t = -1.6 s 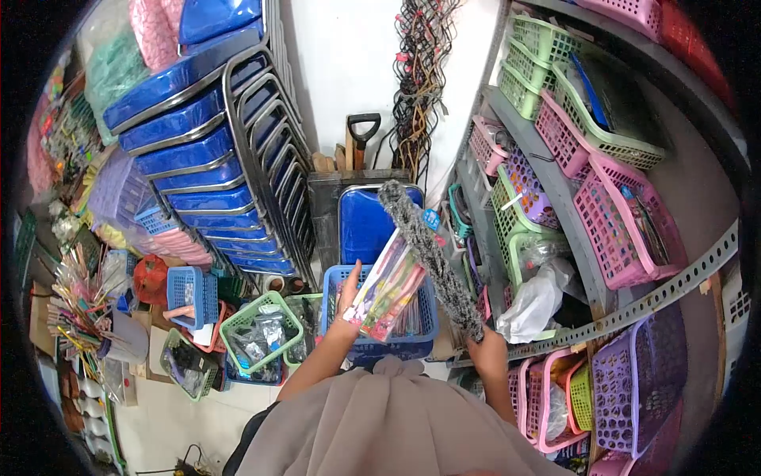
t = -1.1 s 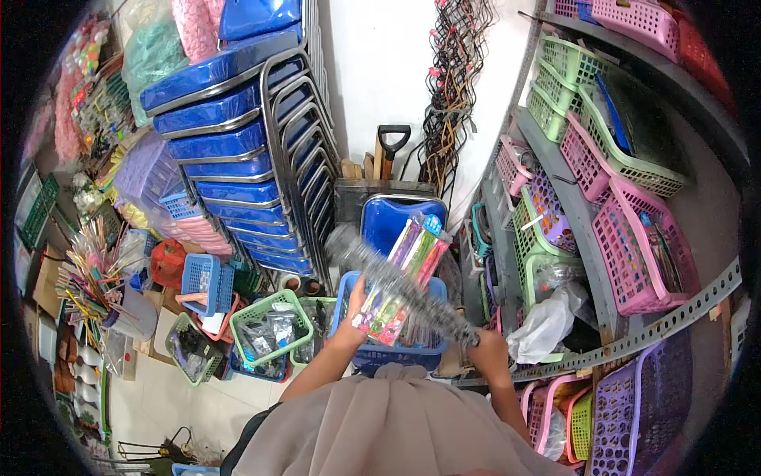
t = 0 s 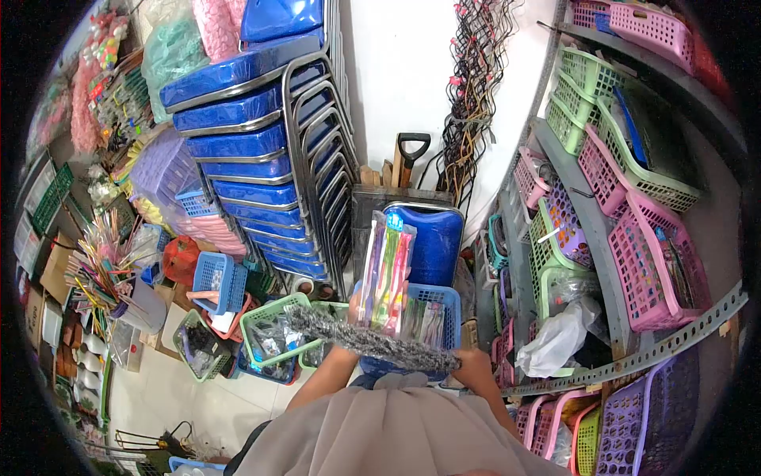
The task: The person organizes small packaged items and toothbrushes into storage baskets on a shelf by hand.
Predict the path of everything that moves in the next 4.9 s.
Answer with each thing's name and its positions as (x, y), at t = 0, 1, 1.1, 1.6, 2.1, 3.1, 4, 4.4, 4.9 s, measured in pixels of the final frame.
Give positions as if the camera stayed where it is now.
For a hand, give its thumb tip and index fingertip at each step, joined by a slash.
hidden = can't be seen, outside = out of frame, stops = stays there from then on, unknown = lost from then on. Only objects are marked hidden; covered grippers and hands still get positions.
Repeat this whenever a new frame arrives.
grey fluffy duster: (375, 342) (425, 295) (439, 284) (423, 296) (407, 293) (379, 324) (366, 334) (437, 294) (406, 326)
bunch of multicolour toothbrush packs: (385, 274) (410, 308) (410, 312) (411, 311) (402, 310) (388, 297) (378, 285) (363, 302) (360, 313)
left hand: (370, 281)/(398, 273) (414, 320)/(417, 296) (413, 324)/(417, 306) (414, 322)/(419, 301) (382, 295)/(399, 296) (371, 287)/(394, 280) (367, 272)/(388, 267) (353, 290)/(374, 284) (351, 302)/(369, 301)
right hand: (452, 365)/(453, 352) (479, 349)/(486, 340) (480, 348)/(485, 341) (477, 344)/(482, 336) (461, 352)/(466, 346) (445, 361)/(451, 353) (440, 358)/(443, 350) (448, 342)/(458, 344) (429, 345)/(437, 336)

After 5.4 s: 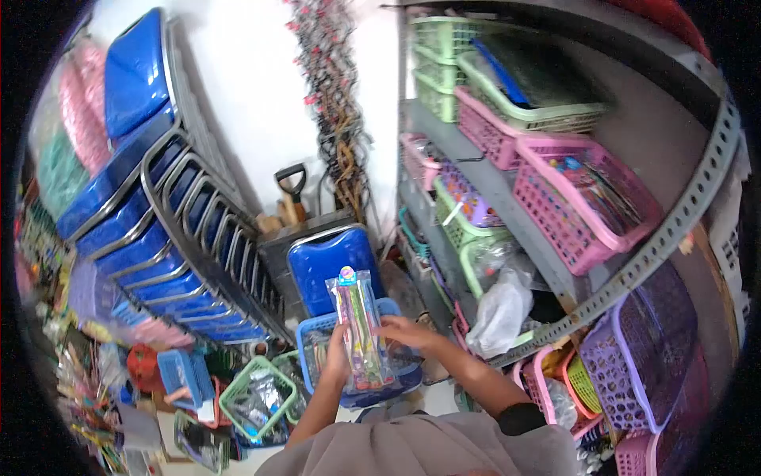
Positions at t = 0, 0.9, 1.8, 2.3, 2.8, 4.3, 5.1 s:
bunch of multicolour toothbrush packs: (360, 331) (586, 111) (619, 163) (612, 176) (610, 177) (602, 176) (598, 189)
left hand: (345, 324)/(357, 316) (567, 193)/(568, 176) (568, 200)/(568, 176) (562, 193)/(568, 178) (562, 195)/(568, 178) (562, 196)/(567, 178) (556, 203)/(560, 177)
right hand: (377, 328)/(373, 332) (605, 131)/(608, 117) (622, 160)/(628, 154) (617, 182)/(620, 180) (613, 190)/(618, 185) (602, 187)/(609, 187) (555, 130)/(561, 132)

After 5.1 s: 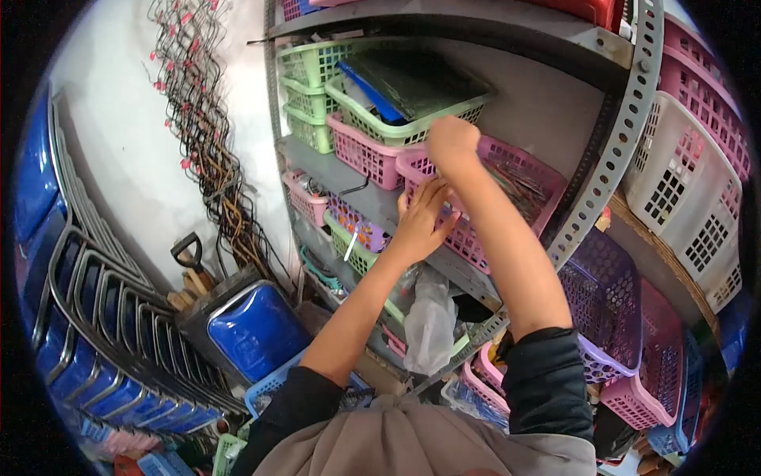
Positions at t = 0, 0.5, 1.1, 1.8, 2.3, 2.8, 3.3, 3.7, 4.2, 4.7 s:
grey fluffy duster: hidden (326, 402) (304, 401) (309, 371) (309, 365) (326, 337) (276, 323) (252, 330) (266, 404) (255, 370)
bunch of green and pink toothbrush packs: hidden hidden (309, 393) (310, 393) (305, 402) (271, 375) (274, 381) (266, 395) (272, 399) (277, 402)
left hand: (451, 217)/(449, 190) (325, 332)/(319, 317) (322, 416)/(319, 414) (330, 409)/(319, 414) (315, 415)/(316, 416) (298, 413)/(293, 401) (308, 422)/(295, 404) (289, 421)/(269, 402) (289, 430)/(271, 408) (292, 432)/(273, 408)
right hand: (435, 142)/(442, 141) (314, 319)/(329, 315) (351, 401)/(349, 396) (351, 391)/(361, 389) (355, 392)/(364, 392) (365, 392)/(369, 389) (326, 409)/(328, 404) (339, 379)/(343, 376) (346, 382)/(348, 367) (349, 381)/(355, 368)

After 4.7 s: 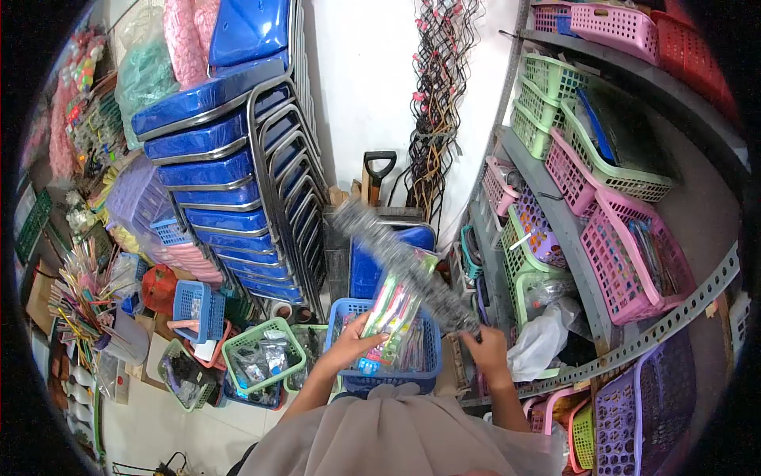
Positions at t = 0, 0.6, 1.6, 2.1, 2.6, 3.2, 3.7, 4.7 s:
grey fluffy duster: (407, 269) (391, 285) (384, 289) (355, 339) (356, 329) (395, 296) (414, 271) (371, 328)
bunch of green and pink toothbrush packs: (396, 307) (396, 308) (378, 308) (375, 296) (375, 295) (381, 311) (387, 319) (364, 314)
left hand: (386, 338)/(386, 311) (385, 344)/(383, 320) (349, 316)/(379, 309) (354, 300)/(387, 292) (359, 304)/(381, 297) (384, 316)/(385, 304) (386, 333)/(387, 314) (337, 308)/(359, 306)
right hand: (464, 332)/(474, 327) (461, 342)/(473, 339) (440, 350)/(452, 344) (426, 368)/(438, 356) (429, 365)/(444, 354) (461, 341)/(471, 334) (461, 338)/(473, 332) (437, 361)/(452, 357)

